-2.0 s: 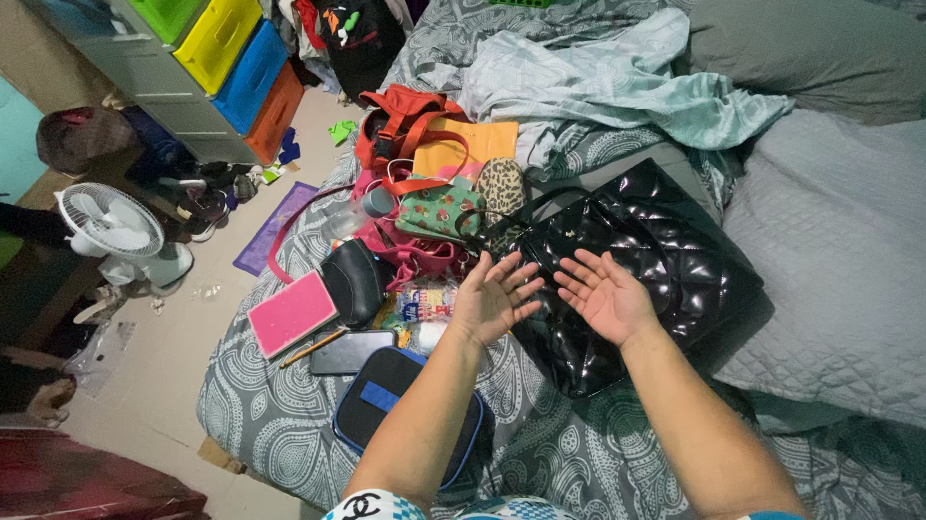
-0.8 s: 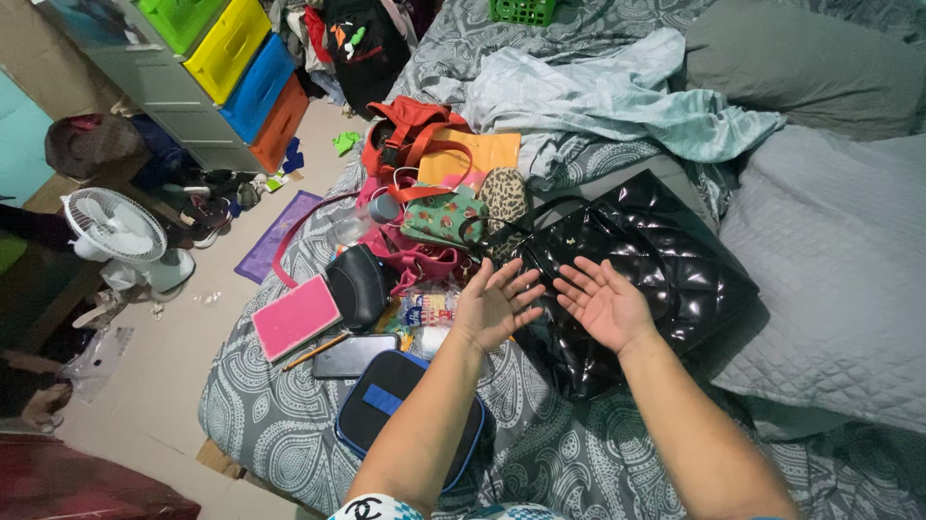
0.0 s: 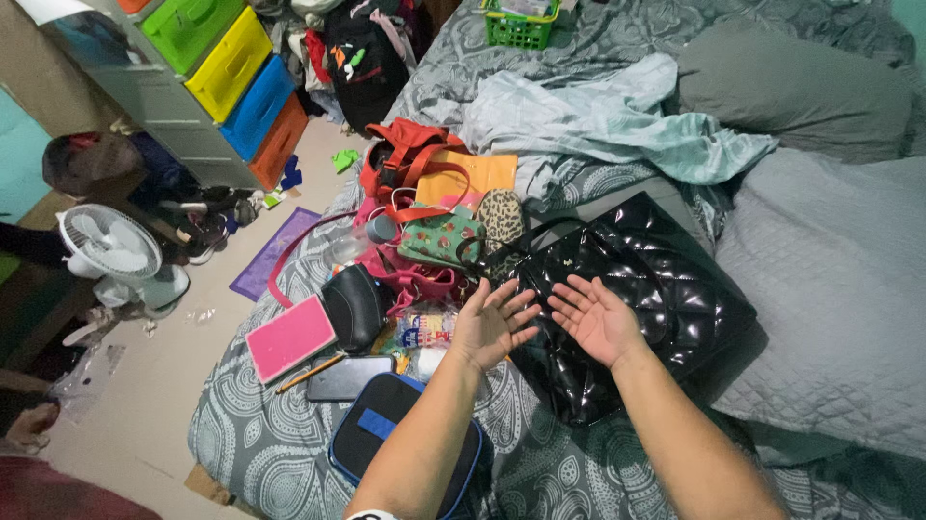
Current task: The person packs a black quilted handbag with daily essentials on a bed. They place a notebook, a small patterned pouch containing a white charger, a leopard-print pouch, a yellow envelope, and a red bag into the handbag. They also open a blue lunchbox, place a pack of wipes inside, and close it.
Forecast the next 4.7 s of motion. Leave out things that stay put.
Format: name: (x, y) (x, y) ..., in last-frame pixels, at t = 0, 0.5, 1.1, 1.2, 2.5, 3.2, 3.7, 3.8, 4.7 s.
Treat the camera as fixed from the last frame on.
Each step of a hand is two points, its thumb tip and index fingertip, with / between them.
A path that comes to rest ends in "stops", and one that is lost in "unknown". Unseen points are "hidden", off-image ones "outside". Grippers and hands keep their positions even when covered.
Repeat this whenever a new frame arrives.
black quilted handbag: (637, 303) (637, 303) (631, 360) (619, 366) (531, 401) (495, 425) (467, 423) (473, 418) (475, 384)
left hand: (481, 278)/(519, 280) (479, 294)/(513, 297) (503, 328)/(504, 324) (521, 343)/(514, 337) (460, 399)/(475, 374) (468, 463)/(486, 421) (460, 381)/(471, 374) (453, 325)/(459, 327) (430, 287)/(433, 285)
right hand: (598, 278)/(569, 278) (583, 293)/(578, 286) (583, 392)/(574, 390) (618, 433)/(607, 430) (604, 493)/(624, 466) (570, 447)/(594, 433) (532, 421)/(546, 414) (532, 415)/(543, 406) (490, 378)/(507, 372)

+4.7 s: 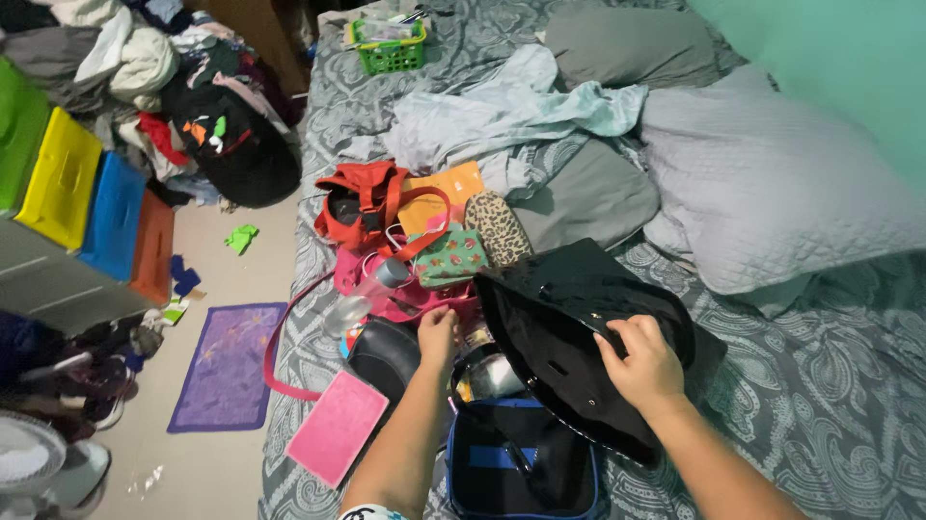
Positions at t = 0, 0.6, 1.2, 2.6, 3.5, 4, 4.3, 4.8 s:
black quilted handbag: (596, 347) (566, 367) (570, 366) (617, 356) (622, 371) (612, 380) (608, 370) (607, 360)
pink notebook: (337, 428) (337, 428) (338, 422) (518, 330) (577, 328) (571, 355) (572, 346) (572, 346)
orange pencil: hidden hidden hidden (453, 331) (559, 311) (623, 387) stops
left hand: (453, 306)/(451, 303) (445, 337)/(443, 332) (394, 419)/(380, 395) (476, 338)/(482, 322) (571, 327)/(556, 308) (571, 336)/(547, 309) (566, 353)/(562, 324) (538, 373)/(515, 327)
right hand: (598, 338)/(609, 327) (546, 364)/(555, 353) (525, 392)/(535, 373) (662, 341)/(668, 328) (669, 385)/(671, 373) (672, 366)/(675, 356) (679, 355)/(683, 346) (687, 342)/(692, 335)

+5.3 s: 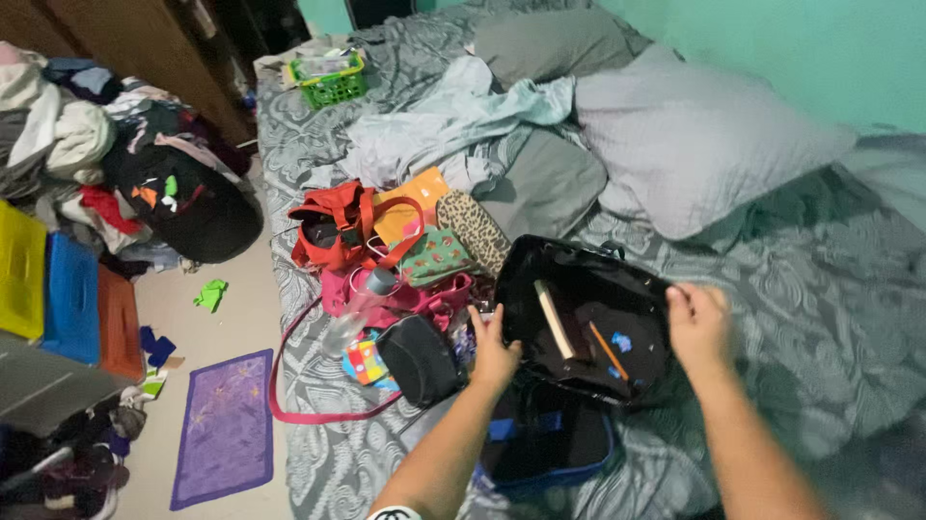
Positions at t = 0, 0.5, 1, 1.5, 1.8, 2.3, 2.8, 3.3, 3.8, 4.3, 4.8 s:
black quilted handbag: (586, 321) (580, 322) (583, 325) (578, 327) (578, 326) (589, 324) (604, 321) (666, 351) (646, 373) stops
green patterned pouch: (435, 257) (435, 257) (435, 257) (444, 237) (454, 247) (462, 258) (465, 289) (467, 302) (508, 338) (514, 376) (497, 374)
left hand: (518, 342)/(499, 300) (499, 308)/(490, 288) (430, 284)/(424, 255) (436, 266)/(437, 255) (452, 274)/(448, 269) (434, 274)/(442, 274) (441, 309)/(445, 305) (453, 335)/(458, 328) (520, 389)/(507, 379) (497, 352)/(497, 340) (500, 350)/(501, 351)
right hand: (669, 291)/(676, 284) (635, 294)/(645, 290) (632, 296)/(642, 292) (620, 297)/(630, 293) (618, 301)/(629, 297) (639, 300)/(652, 296) (683, 297)/(693, 299) (773, 306)/(777, 303) (521, 360)/(524, 342) (541, 361)/(532, 346) (517, 359)/(504, 335)

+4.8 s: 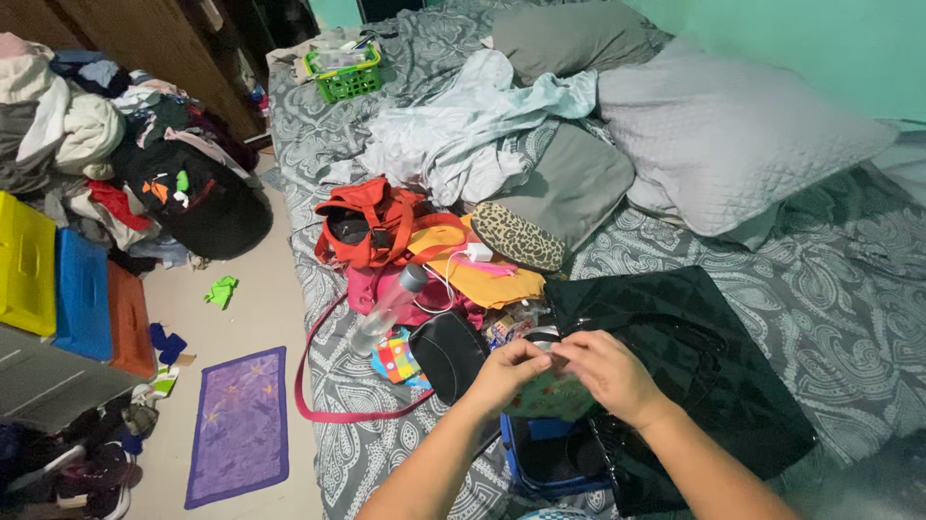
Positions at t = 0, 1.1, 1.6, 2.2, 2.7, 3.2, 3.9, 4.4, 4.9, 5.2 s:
green patterned pouch: (553, 387) (570, 355) (547, 345) (549, 348) (562, 370) (592, 358) (571, 361) (578, 387) stops
white charger with cable: (477, 253) (477, 253) (477, 253) (477, 253) (477, 253) (477, 253) (471, 254) (522, 305) (586, 328) (588, 395)
left hand: (545, 361)/(544, 362) (571, 361)/(559, 357) (539, 331)/(533, 335) (547, 357)/(542, 356) (532, 346)/(527, 337) (488, 328)/(483, 318) (460, 261)/(450, 265) (540, 334)/(538, 326) (579, 347)/(575, 290) (603, 371)/(612, 371)
right hand: (570, 370)/(556, 347) (584, 311)/(574, 307) (578, 344)/(581, 337) (579, 354)/(585, 332) (595, 360)/(590, 353) (632, 345)/(628, 337) (592, 336)/(592, 326) (556, 306)/(539, 316) (608, 351)/(599, 349) (620, 347)/(611, 341)

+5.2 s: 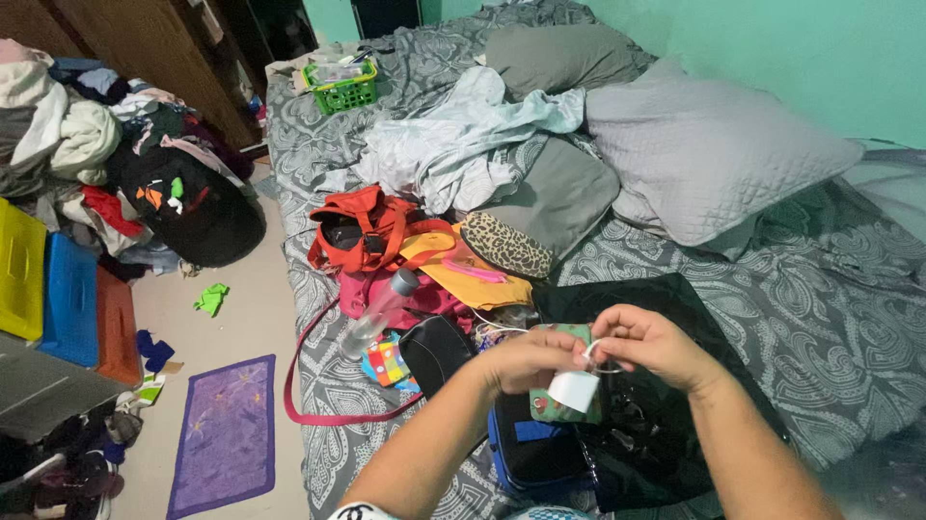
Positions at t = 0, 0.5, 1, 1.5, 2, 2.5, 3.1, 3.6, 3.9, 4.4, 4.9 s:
white charger with cable: (573, 387) (505, 282) (524, 378) (519, 363) (427, 267) (512, 348) (530, 381) (532, 368) (530, 366) (529, 358) (527, 349)
left hand: (588, 364)/(597, 366) (494, 266)/(497, 238) (520, 328)/(558, 371) (537, 329)/(525, 333) (406, 246)/(431, 248) (488, 305)/(512, 330) (548, 357)/(552, 374) (550, 339)/(560, 353) (551, 336)/(558, 351) (548, 337)/(555, 346) (548, 319)/(556, 338)
right hand: (606, 343)/(597, 337) (547, 358)/(541, 355) (579, 321)/(570, 312) (553, 349)/(549, 340) (547, 362)/(542, 359) (567, 333)/(549, 326) (562, 334)/(545, 332) (562, 332)/(547, 334) (559, 338)/(544, 338) (563, 328)/(546, 332) (546, 332)/(531, 325)

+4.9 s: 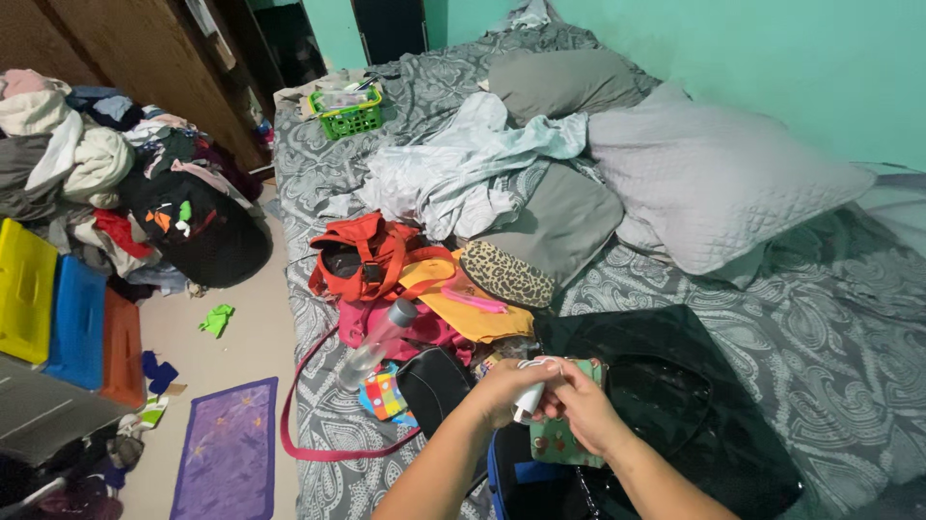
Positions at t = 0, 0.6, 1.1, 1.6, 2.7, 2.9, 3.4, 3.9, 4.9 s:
white charger with cable: (530, 396) (538, 378) (553, 384) (581, 365) (584, 343) (601, 347) (662, 403) (654, 451) (641, 460)
leopard-print pouch: (506, 274) (506, 274) (506, 274) (512, 273) (545, 265) (575, 276) (613, 354) (636, 406) (608, 407)
left hand: (552, 364)/(560, 383) (554, 361)/(544, 361) (533, 341)/(541, 335) (538, 309)/(538, 295) (512, 258)/(511, 256) (536, 263)/(532, 261) (567, 333)/(567, 326) (592, 394)/(610, 377) (551, 358)/(544, 356)
right hand: (550, 376)/(534, 367) (558, 379)/(541, 356) (551, 378)/(544, 354) (587, 359)/(577, 346) (589, 339)/(583, 328) (602, 346)/(604, 324) (662, 412)/(657, 378) (650, 460)/(650, 423) (638, 463)/(651, 433)

